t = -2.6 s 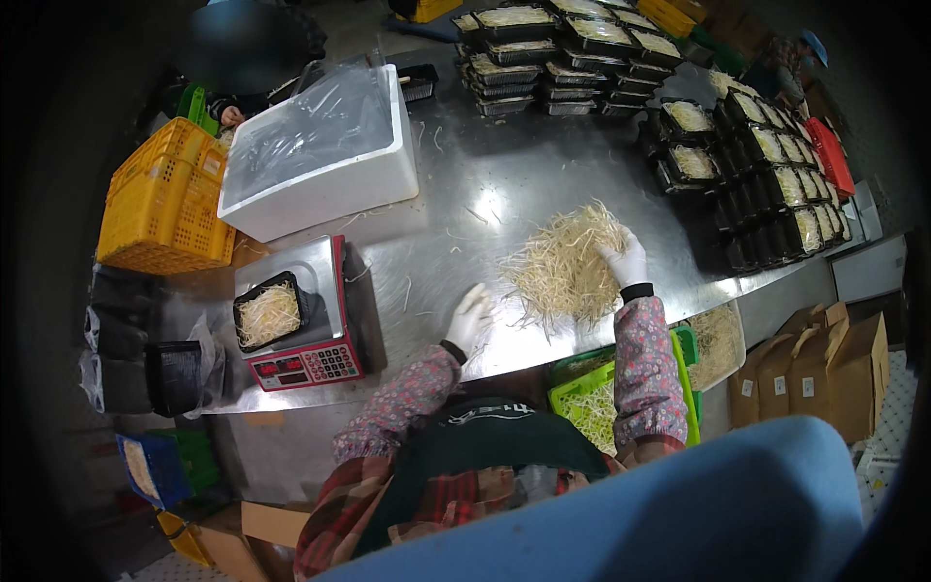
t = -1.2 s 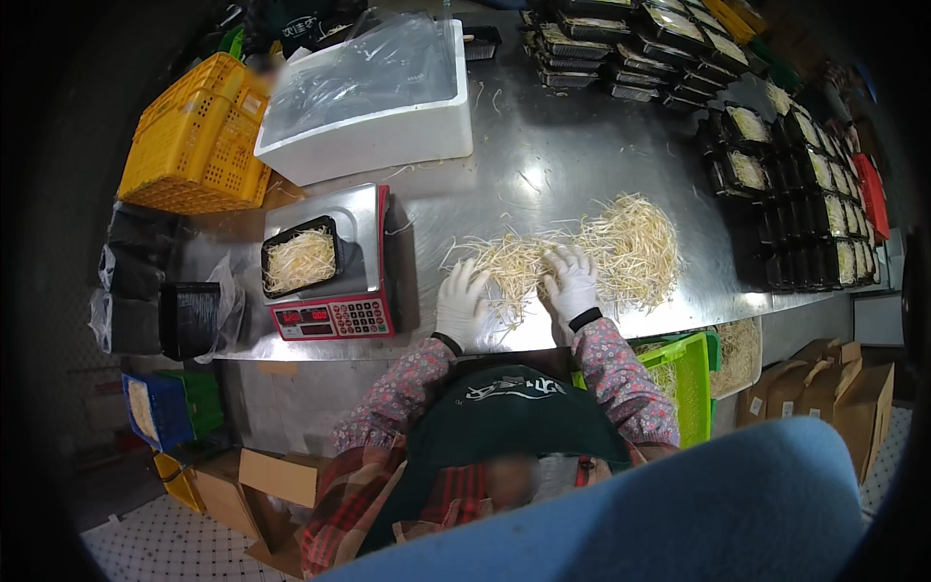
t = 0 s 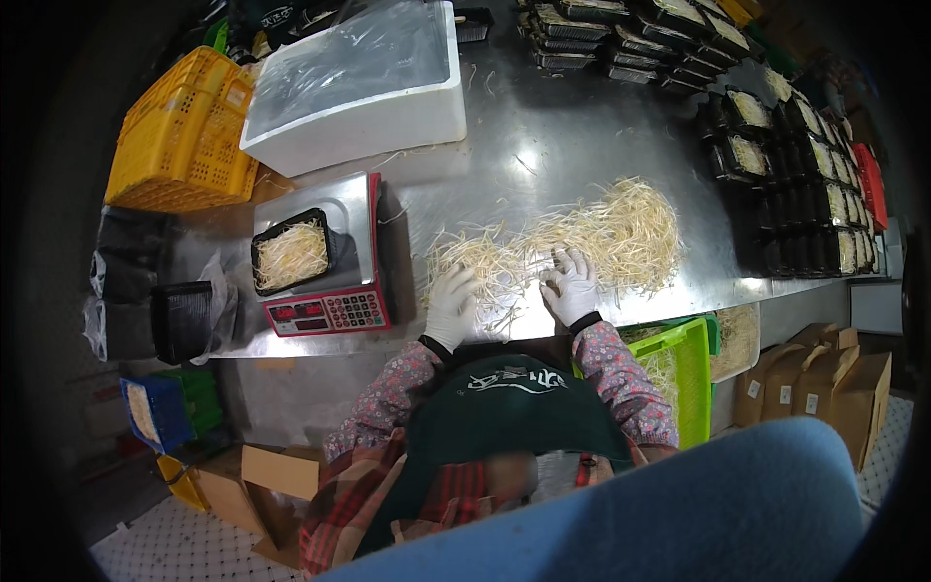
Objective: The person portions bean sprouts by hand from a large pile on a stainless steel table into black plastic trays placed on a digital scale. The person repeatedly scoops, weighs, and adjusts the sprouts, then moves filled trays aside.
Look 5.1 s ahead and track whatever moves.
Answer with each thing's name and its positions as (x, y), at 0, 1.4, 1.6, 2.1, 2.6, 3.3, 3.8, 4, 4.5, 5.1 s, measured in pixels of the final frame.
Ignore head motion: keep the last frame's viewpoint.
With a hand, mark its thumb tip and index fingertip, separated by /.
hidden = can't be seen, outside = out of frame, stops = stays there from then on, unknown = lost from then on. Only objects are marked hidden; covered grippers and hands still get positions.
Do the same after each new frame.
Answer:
loose portion of bean sprouts: (484, 265) (468, 267) (469, 259) (477, 266) (487, 254) (473, 260) (471, 260) (470, 261) (474, 268) (472, 238)
left hand: (471, 299)/(481, 281) (428, 321)/(422, 300) (429, 323)/(423, 303) (436, 313)/(429, 291) (466, 271)/(457, 240) (463, 308)/(457, 283) (468, 308)/(467, 283) (469, 310)/(467, 284) (438, 312)/(436, 294) (459, 281)/(453, 242)
right hand: (545, 290)/(546, 277) (497, 289)/(499, 283) (449, 291)/(460, 286) (582, 322)/(578, 320) (545, 285)/(550, 276) (507, 249)/(513, 245) (504, 237)/(502, 216) (499, 237)/(501, 230) (599, 339)/(598, 335) (531, 264)/(530, 234)

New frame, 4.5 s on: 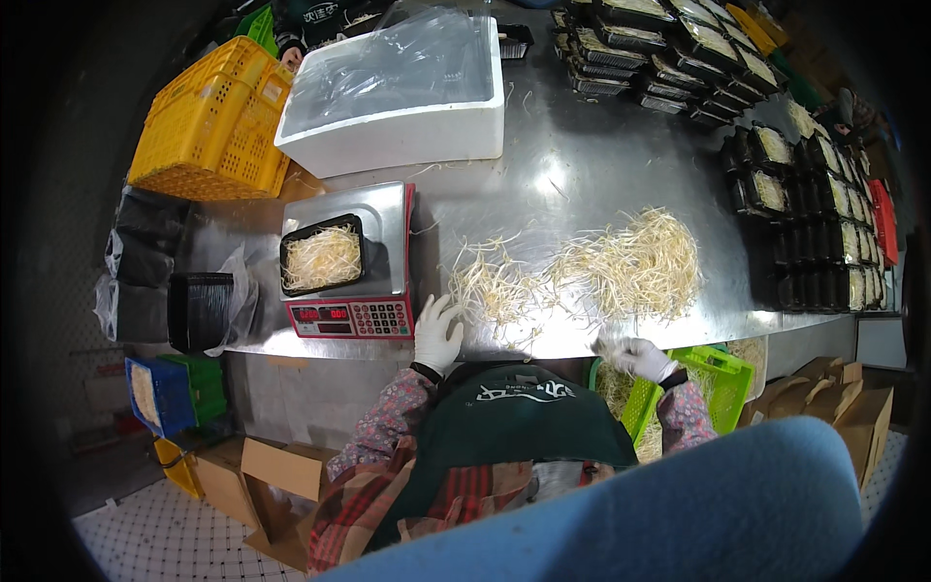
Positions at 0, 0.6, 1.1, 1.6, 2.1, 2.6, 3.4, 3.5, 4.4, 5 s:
loose portion of bean sprouts: (498, 285) (498, 256) (500, 277) (495, 282) (500, 292) (514, 291) (514, 291) (514, 291) (511, 287) (515, 282)
left hand: (460, 326)/(459, 309) (482, 297)/(479, 258) (471, 325)/(467, 299) (458, 315)/(444, 291) (446, 302)/(439, 285) stops
right hand: (615, 361)/(613, 357) (553, 285)/(554, 255) (544, 297)/(542, 289) (544, 283)/(550, 255) (510, 292)/(506, 269) (571, 267)/(576, 238) (592, 263)/(600, 239) (580, 271)/(598, 245) (566, 265)/(574, 240) (612, 281)/(636, 251)

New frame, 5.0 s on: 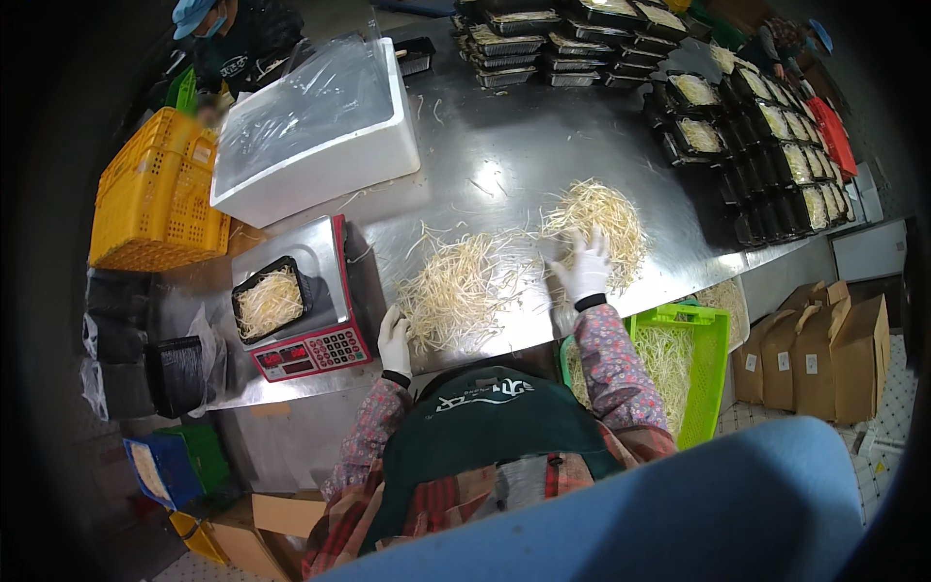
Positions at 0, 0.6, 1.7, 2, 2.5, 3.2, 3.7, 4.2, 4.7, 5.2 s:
left hand: (404, 321)/(395, 305) (405, 319)/(396, 303) (432, 295)/(428, 274) (426, 294)/(420, 276) (401, 314)/(394, 296) (491, 304)/(502, 285) (417, 283)/(408, 260) (402, 313)/(391, 298) (402, 321)/(392, 305) (407, 322)/(398, 304)
right hand: (558, 264)/(576, 229) (553, 258)/(556, 234) (518, 289)/(522, 282) (481, 250)/(481, 244) (516, 259)/(512, 249) (607, 373)/(615, 356) (626, 305)/(636, 290) (505, 250)/(520, 218) (609, 217)/(636, 197) (574, 257)/(570, 229)

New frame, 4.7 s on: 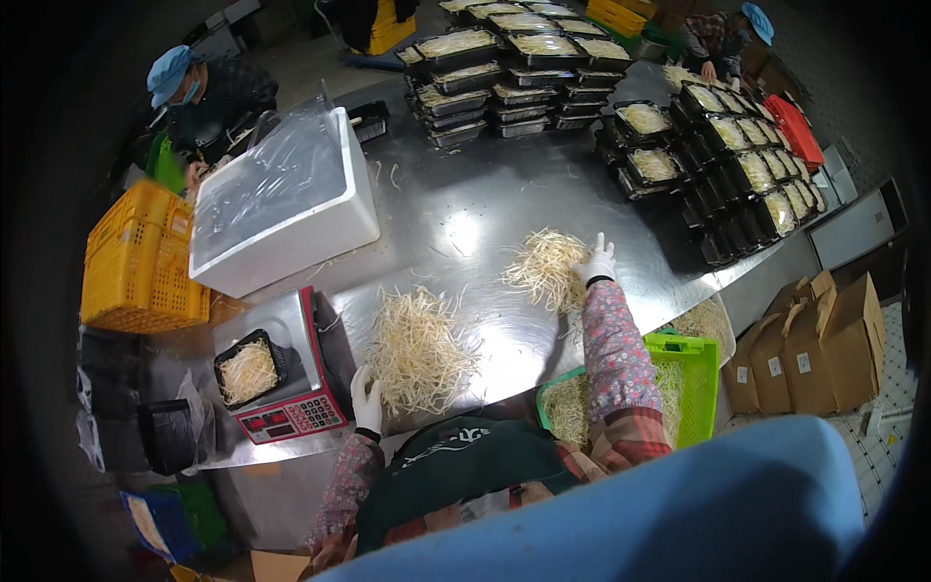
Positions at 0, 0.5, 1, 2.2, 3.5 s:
right hand: (575, 263)/(601, 238) (536, 310)/(530, 283) (496, 325)/(497, 315) (564, 275)/(562, 250) (470, 318)/(466, 302)

